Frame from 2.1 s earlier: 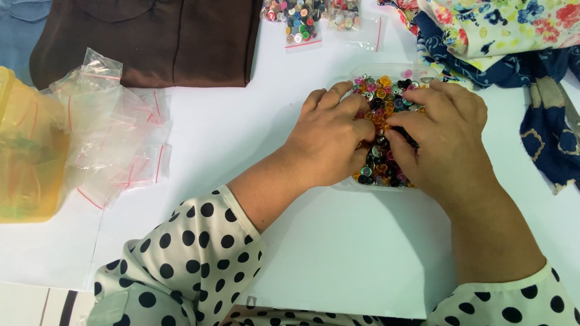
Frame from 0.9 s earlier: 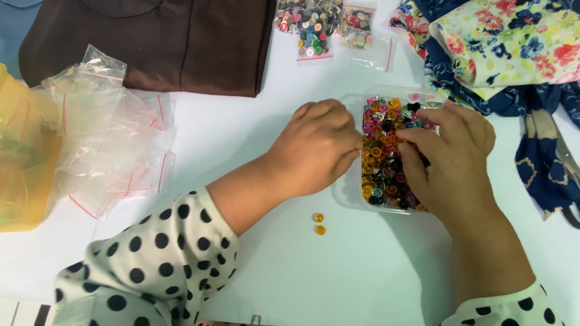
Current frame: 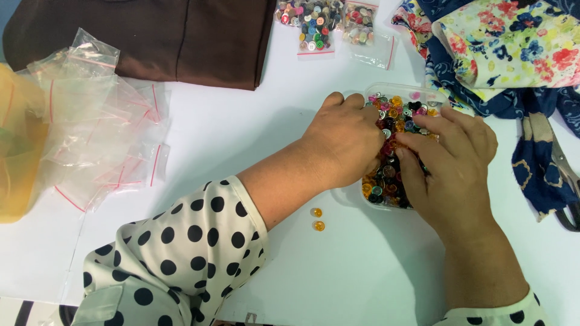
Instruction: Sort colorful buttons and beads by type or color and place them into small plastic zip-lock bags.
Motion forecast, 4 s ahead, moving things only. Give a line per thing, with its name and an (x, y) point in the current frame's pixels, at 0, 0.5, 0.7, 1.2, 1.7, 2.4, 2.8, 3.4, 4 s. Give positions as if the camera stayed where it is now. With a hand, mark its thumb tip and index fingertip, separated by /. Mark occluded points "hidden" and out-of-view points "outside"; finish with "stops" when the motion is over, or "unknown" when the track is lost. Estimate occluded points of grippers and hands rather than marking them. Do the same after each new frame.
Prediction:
translucent orange button: hidden hidden (306, 186) hidden hidden hidden hidden (298, 196) hidden
left hand: (372, 148)/(360, 155) (340, 156)/(343, 160) (298, 182)/(287, 188) (350, 151)/(346, 156) (362, 152)/(367, 158) (332, 151)/(330, 179) (281, 191)/(280, 212) (355, 132)/(356, 146) (378, 144)/(379, 154)
right hand: (403, 143)/(401, 136) (326, 243)/(317, 236) (312, 243)/(303, 233) (395, 160)/(392, 151) (384, 162)/(389, 151) (365, 181)/(374, 175) (320, 215)/(319, 211) (435, 130)/(428, 126) (409, 148)/(412, 139)

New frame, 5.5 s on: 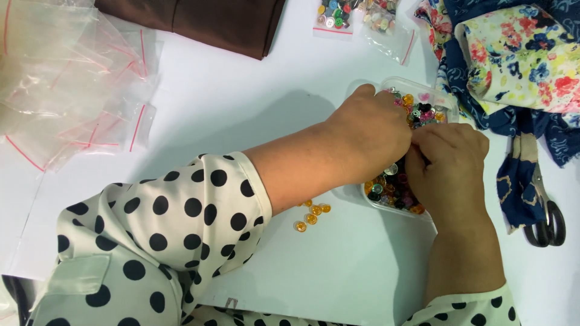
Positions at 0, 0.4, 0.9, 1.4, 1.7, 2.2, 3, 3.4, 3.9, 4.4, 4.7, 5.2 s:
left hand: (373, 143)/(375, 154) (378, 143)/(384, 159) (342, 150)/(350, 171) (281, 167)/(275, 181) (271, 179)/(274, 195) (276, 177)/(284, 182) (293, 216)/(304, 221) (294, 238)/(306, 217) (278, 197)/(290, 186) (297, 191)/(314, 162) (288, 166)/(303, 138) (265, 189)/(286, 151)
right hand: (414, 142)/(408, 142) (422, 140)/(417, 150) (415, 144)/(413, 149) (375, 172)/(369, 178) (324, 200)/(314, 200) (335, 198)/(325, 199) (339, 198)/(328, 205) (331, 199)/(326, 206) (351, 196)/(333, 201) (357, 186)/(333, 187) (354, 165)/(345, 158) (336, 208)/(330, 190)

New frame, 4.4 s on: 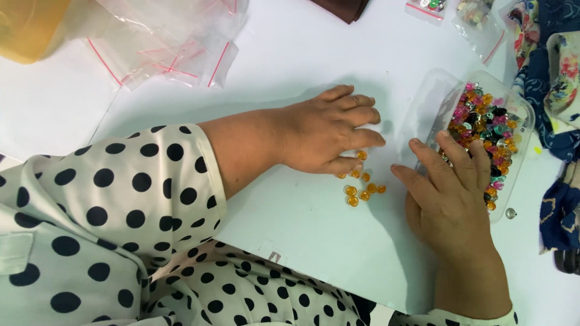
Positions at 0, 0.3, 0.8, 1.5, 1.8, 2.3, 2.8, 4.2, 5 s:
left hand: (359, 166)/(379, 142) (353, 140)/(371, 116) (329, 157)/(354, 124) (255, 235)/(287, 191) (275, 139)/(305, 106) (307, 128)/(328, 102) (304, 147)/(310, 127) (297, 138)/(305, 122) (298, 135)/(295, 124)
right hand: (421, 173)/(396, 170) (424, 152)/(417, 144) (400, 190)/(398, 170) (339, 200)/(350, 157) (302, 155)/(289, 127) (317, 160)/(330, 116) (329, 143)/(329, 137) (323, 147)/(312, 137) (317, 143)/(310, 133)

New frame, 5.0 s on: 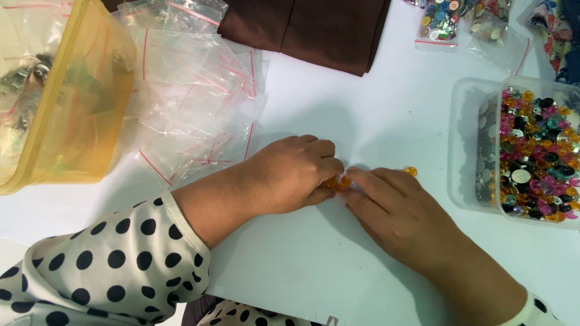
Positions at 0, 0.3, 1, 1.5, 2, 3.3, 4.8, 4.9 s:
left hand: (333, 186)/(329, 175) (326, 180)/(324, 169) (307, 186)/(310, 169) (327, 170)/(319, 172) (336, 162)/(340, 171) (341, 179)/(353, 154) (237, 310)/(220, 268) (236, 313)/(220, 269)
right hand: (356, 196)/(346, 189) (358, 198)/(346, 191) (340, 193)/(335, 179) (350, 210)/(347, 205) (436, 178)/(418, 168) (441, 166)/(435, 154) (250, 170)/(246, 150) (251, 169)/(250, 161)

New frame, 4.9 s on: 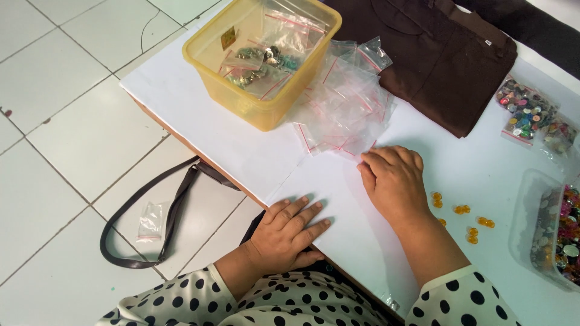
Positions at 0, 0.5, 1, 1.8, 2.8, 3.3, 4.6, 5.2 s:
small clear zip-lock bag with red strip: (366, 154) (475, 193) outside outside outside outside (471, 182) (465, 201)
left hand: (327, 256)/(328, 219) (414, 251)/(427, 217) outside outside outside outside (474, 200)/(495, 172) (462, 216)/(490, 191)
right hand: (362, 166)/(364, 160) (441, 211)/(441, 227) outside outside outside outside (528, 220)/(528, 215) (480, 226)/(474, 222)

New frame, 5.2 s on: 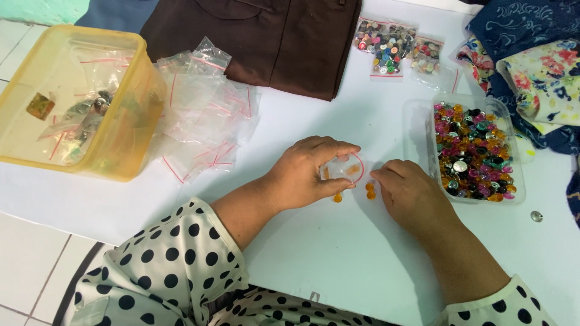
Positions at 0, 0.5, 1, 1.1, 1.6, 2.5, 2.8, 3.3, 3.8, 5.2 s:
small clear zip-lock bag with red strip: (343, 168) (360, 191) (340, 157) (349, 180) (349, 182) (340, 161) (337, 159) (354, 185) (329, 144) (349, 178)
left hand: (348, 183)/(356, 151) (361, 207)/(370, 174) (351, 180)/(352, 141) (355, 196)/(361, 157) (351, 197)/(360, 164) (344, 175)/(347, 138) (341, 174)/(344, 140) (356, 200)/(364, 166) (338, 164)/(339, 128) (353, 194)/(363, 158)
right hand: (381, 179)/(376, 176) (381, 194)/(371, 197) (366, 192)/(363, 180) (361, 198)/(361, 186) (382, 182)/(378, 179) (358, 178)/(352, 176) (359, 187)/(346, 185) (381, 187)/(381, 187) (356, 200)/(347, 197) (397, 183)/(382, 188)

